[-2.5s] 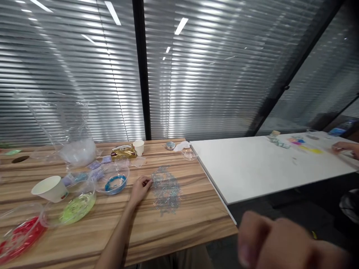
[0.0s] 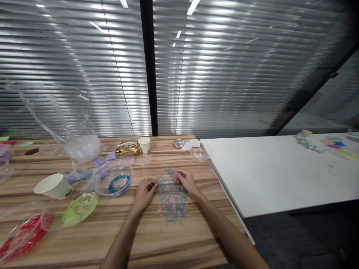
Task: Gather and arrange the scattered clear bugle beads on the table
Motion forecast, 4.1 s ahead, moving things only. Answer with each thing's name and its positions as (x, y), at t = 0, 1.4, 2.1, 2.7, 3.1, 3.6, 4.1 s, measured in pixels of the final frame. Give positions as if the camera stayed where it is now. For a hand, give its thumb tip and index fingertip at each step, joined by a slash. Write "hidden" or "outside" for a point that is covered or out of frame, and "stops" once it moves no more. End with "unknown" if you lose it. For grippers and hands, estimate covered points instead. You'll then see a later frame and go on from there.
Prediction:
right hand: (175, 173)/(172, 173) (176, 179)/(172, 176) (184, 174)/(181, 171) (184, 174)/(180, 174) (184, 172)/(181, 172) stops

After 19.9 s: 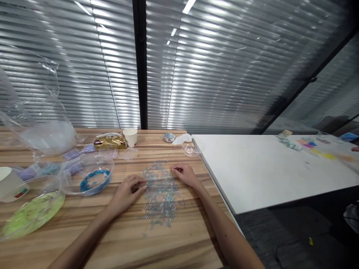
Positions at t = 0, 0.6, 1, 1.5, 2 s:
left hand: (146, 186)/(147, 184) (154, 206)/(158, 200) (155, 205)/(147, 206) (140, 186)/(142, 182) (148, 200)/(157, 185)

